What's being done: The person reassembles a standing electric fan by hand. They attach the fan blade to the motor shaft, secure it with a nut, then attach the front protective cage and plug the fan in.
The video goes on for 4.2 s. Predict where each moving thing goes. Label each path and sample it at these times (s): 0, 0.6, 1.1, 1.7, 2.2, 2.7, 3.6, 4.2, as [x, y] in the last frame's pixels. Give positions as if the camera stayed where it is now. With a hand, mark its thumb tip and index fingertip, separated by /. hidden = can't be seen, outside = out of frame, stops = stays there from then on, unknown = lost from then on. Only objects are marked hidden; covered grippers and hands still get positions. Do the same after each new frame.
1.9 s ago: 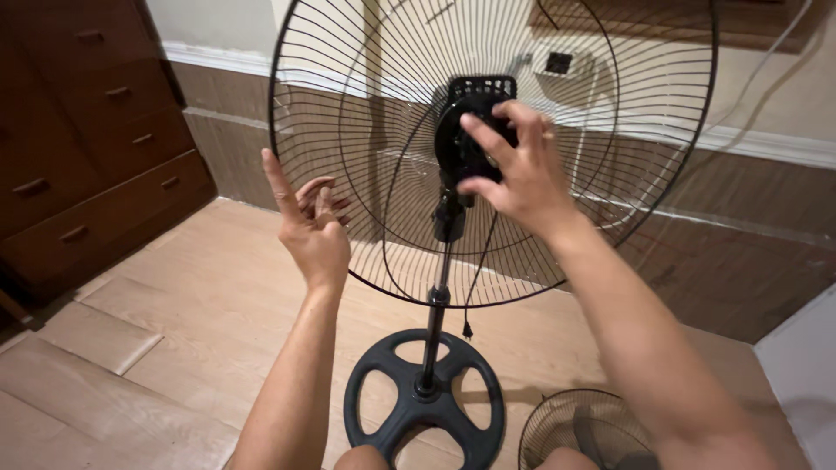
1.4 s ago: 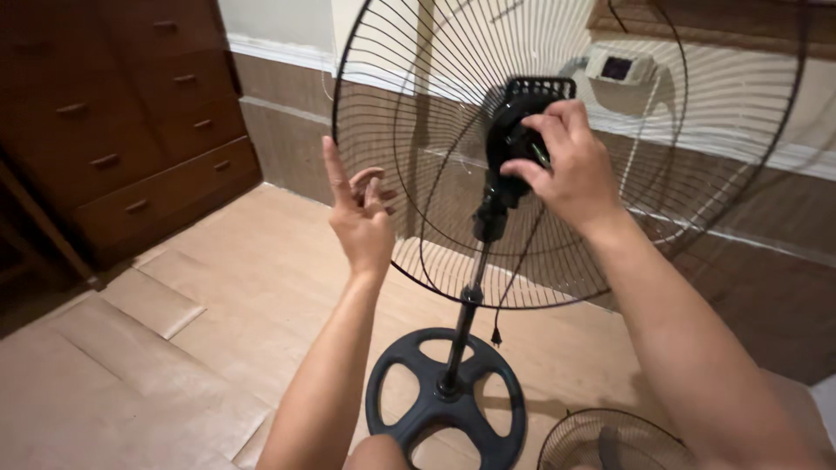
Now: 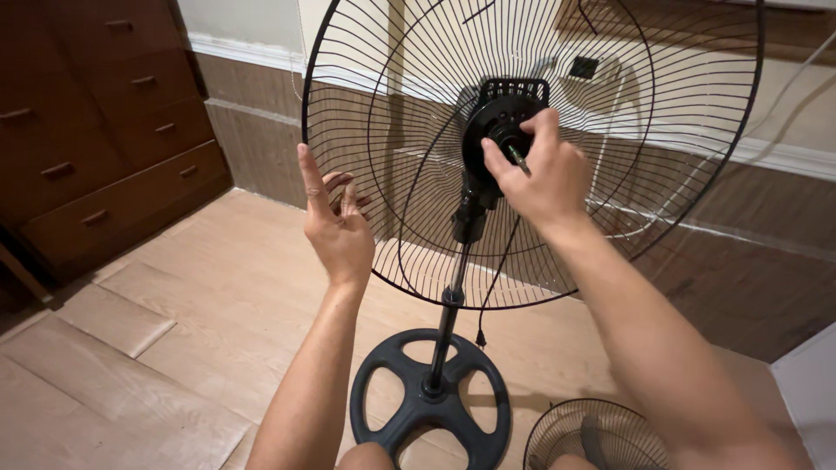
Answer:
black guard locking ring: [509, 144] [506, 147] [508, 148] [507, 150] [510, 150] [508, 148] [515, 166] hidden
left hand: [350, 186]/[298, 149] [349, 186]/[298, 148] [348, 185]/[297, 149] [349, 186]/[295, 150] [350, 186]/[296, 151] [349, 184]/[293, 153] [358, 209]/[303, 175] [540, 388]/[544, 345]
right hand: [482, 151]/[522, 122] [505, 178]/[494, 135] [477, 155]/[518, 125] [522, 180]/[489, 143] [506, 176]/[506, 125] [498, 176]/[517, 119] [493, 190]/[521, 132] [685, 355]/[730, 350]

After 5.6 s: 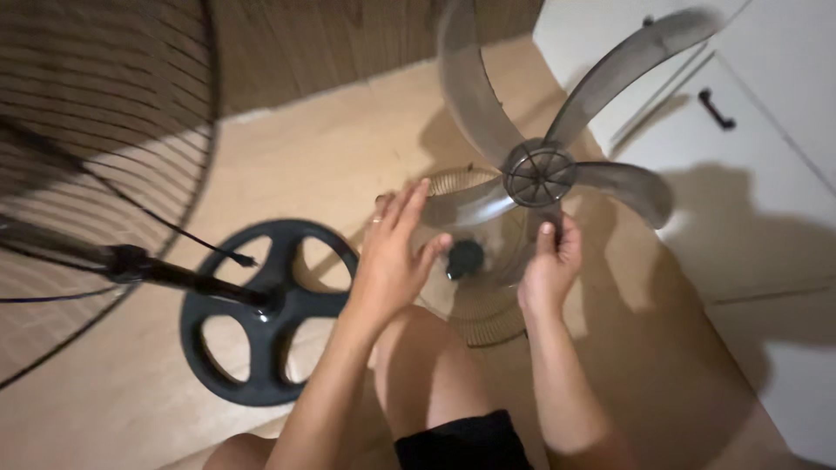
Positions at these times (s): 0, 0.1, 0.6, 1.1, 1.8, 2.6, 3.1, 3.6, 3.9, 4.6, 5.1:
translucent gray five-blade fan propeller: [538, 172] [558, 163] [530, 175] [150, 210] outside outside outside outside outside [9, 306] outside
left hand: [448, 238]/[423, 180] [457, 239]/[432, 174] [344, 311]/[312, 244] outside outside outside outside outside outside outside outside
right hand: [545, 225]/[550, 214] [565, 215]/[573, 203] [583, 226]/[597, 210] [360, 195]/[355, 183] outside outside outside outside unknown

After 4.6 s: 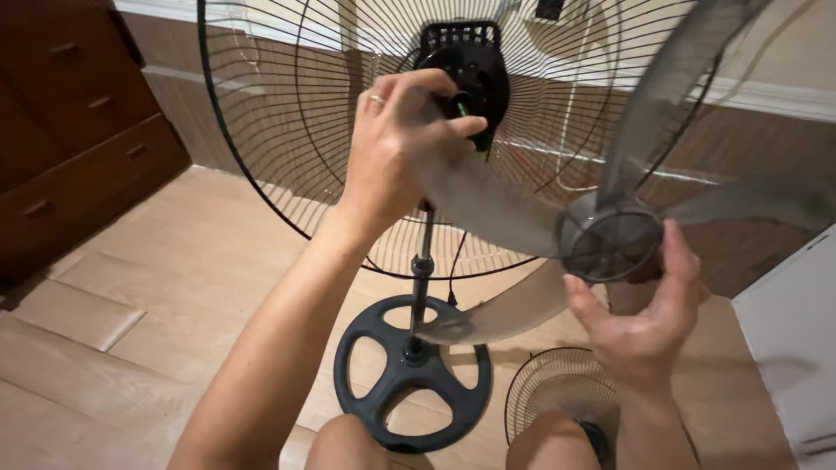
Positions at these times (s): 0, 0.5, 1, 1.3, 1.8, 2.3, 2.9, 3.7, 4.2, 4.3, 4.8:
translucent gray five-blade fan propeller: [610, 239] [563, 225] [518, 174] [509, 154] [510, 150] [684, 159] outside [588, 144] [514, 135] [499, 143] [456, 130]
left hand: [458, 140]/[477, 123] [471, 136]/[474, 122] [453, 141]/[456, 130] [451, 130]/[441, 120] [460, 152]/[449, 124] [529, 188]/[546, 159] [707, 261]/[754, 234] [437, 132]/[448, 92] [432, 119]/[439, 106] [433, 132]/[439, 114] [420, 135]/[432, 115]
right hand: [569, 280]/[664, 228] [523, 263]/[626, 198] [493, 234]/[581, 139] [490, 230]/[576, 117] [487, 225]/[570, 104] [681, 220]/[685, 146] outside [540, 204]/[668, 111] [485, 200]/[585, 105] [470, 207]/[565, 108] [444, 197]/[510, 93]

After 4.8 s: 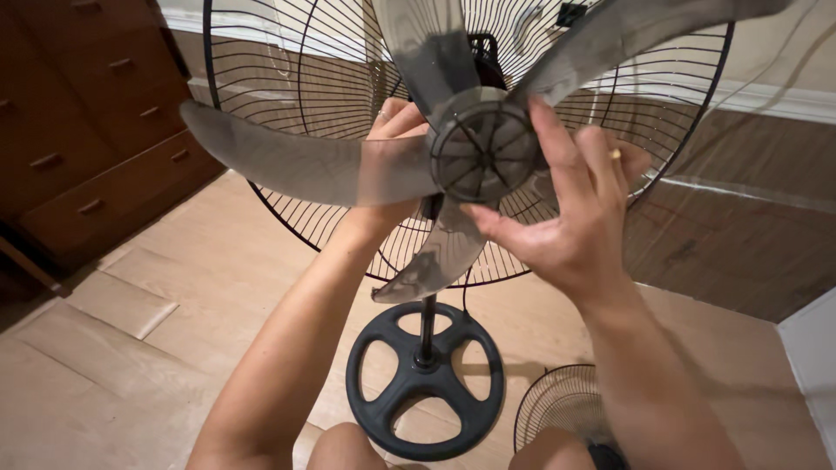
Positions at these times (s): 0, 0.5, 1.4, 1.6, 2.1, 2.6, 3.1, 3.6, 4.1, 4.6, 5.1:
translucent gray five-blade fan propeller: [483, 148] [470, 148] [463, 133] [461, 135] [467, 126] hidden hidden hidden [467, 141] stops
black round blade cap: hidden hidden hidden hidden hidden hidden [607, 458] outside [544, 352] [508, 368] [493, 378]
left hand: [448, 151]/[460, 132] [444, 153]/[442, 140] [371, 192]/[368, 171] [290, 207]/[224, 195] [301, 200]/[261, 156] [315, 252]/[247, 233] [489, 381]/[490, 382] [478, 360]/[509, 375] [519, 372]/[525, 354] [484, 378]/[496, 374] [473, 391]/[479, 347]
right hand: [469, 213]/[539, 112] [465, 214]/[518, 113] [461, 199]/[506, 99] [460, 198]/[504, 100] [464, 186]/[507, 96] [495, 220]/[551, 146] [666, 422]/[668, 425] outside [541, 380]/[564, 341] [502, 401]/[559, 338] [493, 411]/[563, 338]

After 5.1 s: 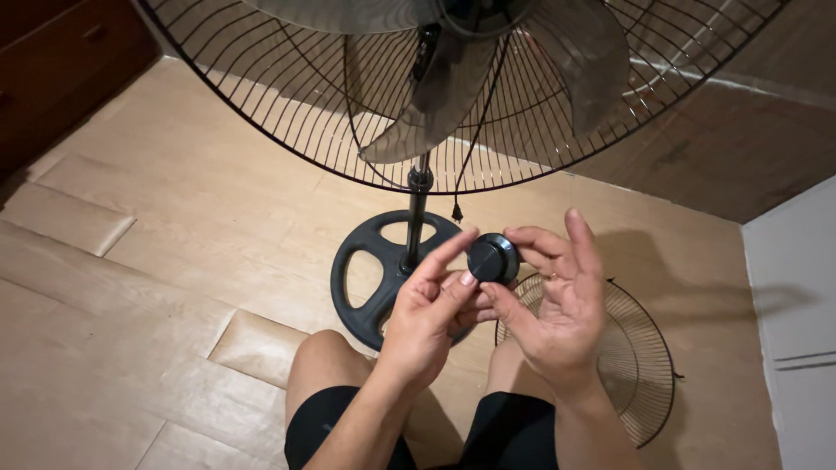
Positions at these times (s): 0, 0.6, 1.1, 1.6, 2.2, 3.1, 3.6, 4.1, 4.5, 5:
translucent gray five-blade fan propeller: [481, 7] [481, 7] [481, 7] [481, 7] [481, 7] [481, 7] [481, 7] [481, 7] outside outside
black round blade cap: [492, 258] [473, 214] outside outside outside outside outside outside outside outside
left hand: [466, 275]/[471, 233] [455, 240]/[448, 191] [325, 61]/[297, 25] [381, 53]/[344, 13] [440, 35]/outside [403, 59]/[372, 36] [341, 47]/[296, 35] outside/[210, 2] outside outside
right hand: [489, 293]/[573, 213] [467, 251]/[501, 194] [453, 3]/outside [471, 19]/outside [466, 21]/outside [465, 16]/outside [465, 18]/outside [456, 17]/outside [457, 15]/outside [447, 19]/outside

